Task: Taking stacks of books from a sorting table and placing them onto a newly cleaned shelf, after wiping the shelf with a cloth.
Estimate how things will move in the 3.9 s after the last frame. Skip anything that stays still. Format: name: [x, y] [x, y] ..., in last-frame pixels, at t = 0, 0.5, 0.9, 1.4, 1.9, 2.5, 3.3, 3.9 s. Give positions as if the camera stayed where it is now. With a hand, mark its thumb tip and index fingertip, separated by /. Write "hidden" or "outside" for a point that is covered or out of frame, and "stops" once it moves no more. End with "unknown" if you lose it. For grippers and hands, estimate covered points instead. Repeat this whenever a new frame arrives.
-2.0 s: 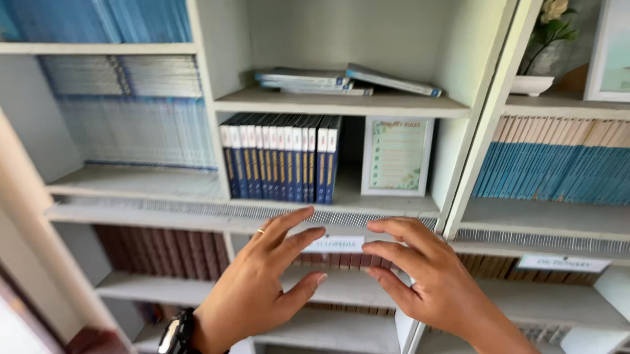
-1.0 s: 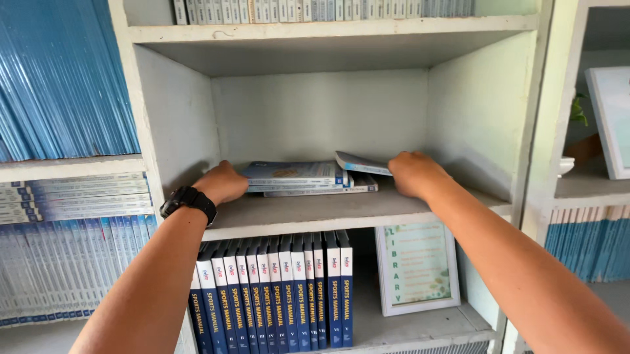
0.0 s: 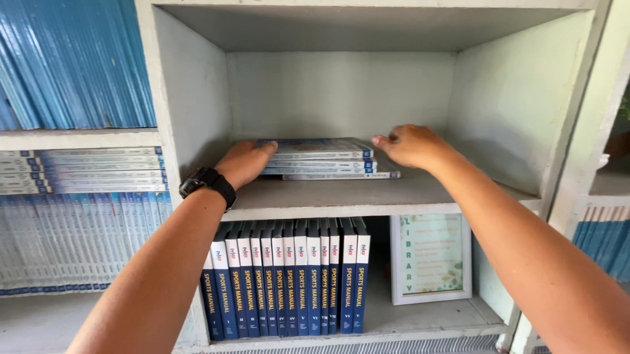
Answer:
stack of blue paperback textbooks: [317, 158] [330, 158] [327, 160] [329, 173] [325, 177] [330, 173] [318, 178] [313, 180]
left hand: [279, 150]/[257, 155] [293, 145]/[275, 160] [298, 159]/[271, 156] [282, 170]/[265, 156] [298, 232]/[294, 170] [294, 212]/[289, 164] [287, 180]/[290, 170] [283, 176]/[287, 168]
right hand: [372, 141]/[385, 149] [366, 128]/[376, 151] [355, 164]/[374, 153] [361, 207]/[376, 162] [344, 224]/[359, 168] [363, 211]/[371, 161] [344, 215]/[351, 156] [341, 217]/[343, 157]

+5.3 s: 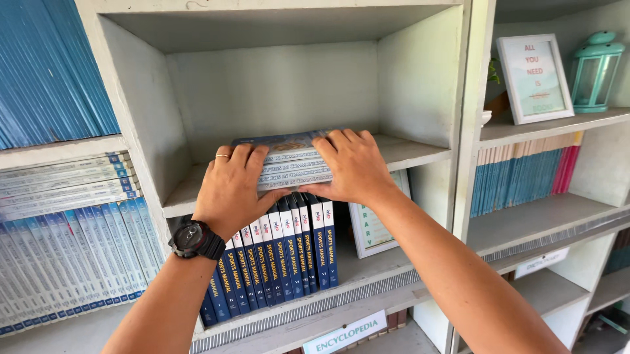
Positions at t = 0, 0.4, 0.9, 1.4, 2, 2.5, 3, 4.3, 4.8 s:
stack of blue paperback textbooks: [290, 161] [292, 162] [296, 164] [302, 162] [300, 162] [286, 163] [283, 173] outside outside
left hand: [283, 195]/[265, 153] [288, 196]/[267, 152] [289, 199]/[268, 155] [300, 196]/[269, 158] [308, 197]/[266, 158] [267, 183]/[247, 140] [267, 224]/[241, 152] outside outside
right hand: [298, 192]/[312, 144] [295, 196]/[313, 145] [301, 202]/[312, 142] [299, 198]/[323, 146] [302, 198]/[327, 149] [303, 203]/[315, 149] [322, 199]/[311, 159] outside unknown

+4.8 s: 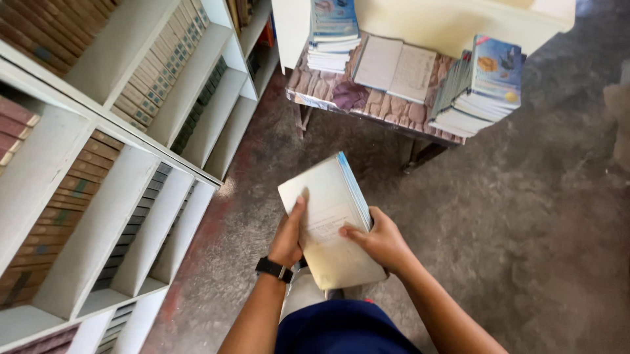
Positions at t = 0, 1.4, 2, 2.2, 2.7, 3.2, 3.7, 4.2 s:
stack of blue paperback textbooks: [330, 222] [340, 83] outside outside outside stops
left hand: [305, 192]/[310, 194] [321, 107]/[322, 122] [330, 14]/[312, 19] [318, 87]/[312, 98] [292, 156]/[287, 161] [131, 237]/[114, 229] outside unknown
right hand: [341, 238]/[358, 222] [342, 132]/[347, 135] [347, 8]/[351, 14] [346, 17]/[349, 23] [310, 82]/[313, 80] [131, 199]/[108, 195] outside unknown

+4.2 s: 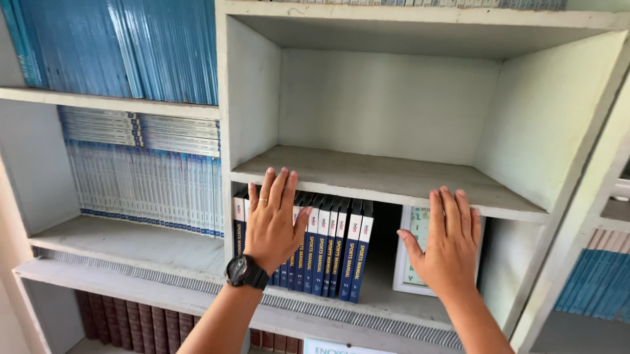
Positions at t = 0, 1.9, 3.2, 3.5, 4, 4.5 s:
left hand: [315, 214]/[300, 179] outside outside outside outside outside
right hand: [404, 234]/[436, 201] outside outside outside outside outside

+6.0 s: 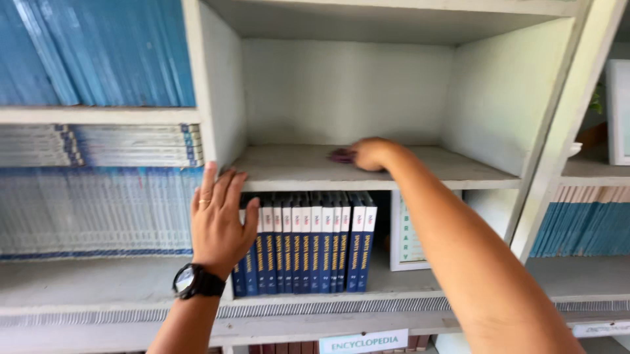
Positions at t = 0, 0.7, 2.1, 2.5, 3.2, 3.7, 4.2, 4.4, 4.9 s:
purple cloth: [344, 155] [447, 153] [301, 143] [283, 120] [311, 109] [449, 153] [448, 120] [461, 154] [467, 153]
left hand: [256, 204]/[246, 177] [270, 210]/[247, 182] [277, 217]/[255, 185] [278, 218]/[259, 186] [279, 221]/[259, 185] [270, 221]/[248, 184] [268, 221]/[250, 184] [266, 222]/[248, 184] [269, 220]/[254, 183]
right hand: [350, 163]/[346, 165] [442, 160]/[445, 159] [296, 148]/[297, 151] [285, 122]/[280, 124] [328, 106]/[310, 112] [447, 148]/[446, 154] [465, 119]/[440, 120] [481, 163]/[458, 162] [469, 165]/[460, 166]

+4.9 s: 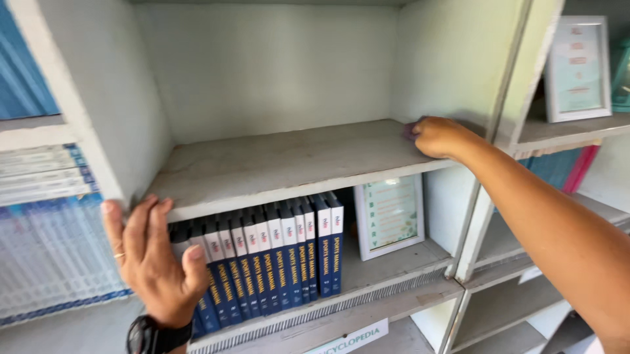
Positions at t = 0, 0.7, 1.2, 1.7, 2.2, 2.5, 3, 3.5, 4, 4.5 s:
purple cloth: [411, 131] [391, 93] [397, 120] [353, 111] [370, 120] [390, 121] [348, 85] [380, 99] [439, 136] [470, 142]
left hand: [196, 256]/[171, 208] [193, 260]/[168, 210] [197, 265]/[170, 218] [199, 261]/[173, 215] [208, 259]/[177, 215] [199, 256]/[174, 212] [196, 255]/[169, 212] [195, 253]/[168, 210] [197, 246]/[171, 205] [193, 240]/[179, 200]
right hand: [415, 144]/[405, 144] [385, 101]/[396, 105] [409, 133]/[410, 139] [351, 107]/[344, 116] [371, 123]/[361, 130] [384, 124]/[386, 130] [355, 99]/[339, 81] [398, 108]/[370, 117] [461, 136]/[433, 144] [504, 140]/[460, 145]

